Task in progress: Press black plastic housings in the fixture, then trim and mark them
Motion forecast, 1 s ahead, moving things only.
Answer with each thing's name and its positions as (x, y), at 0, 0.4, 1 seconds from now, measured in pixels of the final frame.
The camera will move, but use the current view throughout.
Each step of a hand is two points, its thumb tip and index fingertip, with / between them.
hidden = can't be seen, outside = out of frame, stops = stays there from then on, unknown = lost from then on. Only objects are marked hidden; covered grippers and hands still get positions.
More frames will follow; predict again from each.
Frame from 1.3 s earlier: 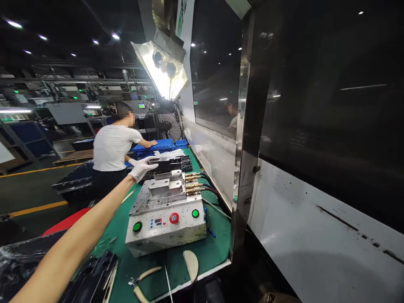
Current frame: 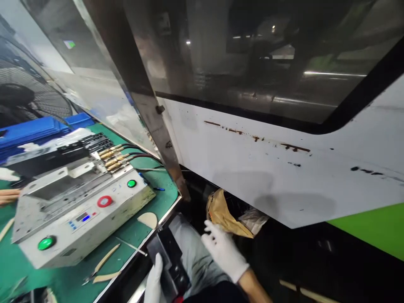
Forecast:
black plastic housing: hidden (74, 199) (54, 174)
right hand: (207, 235)/(205, 221) (93, 208)/(74, 180) unknown

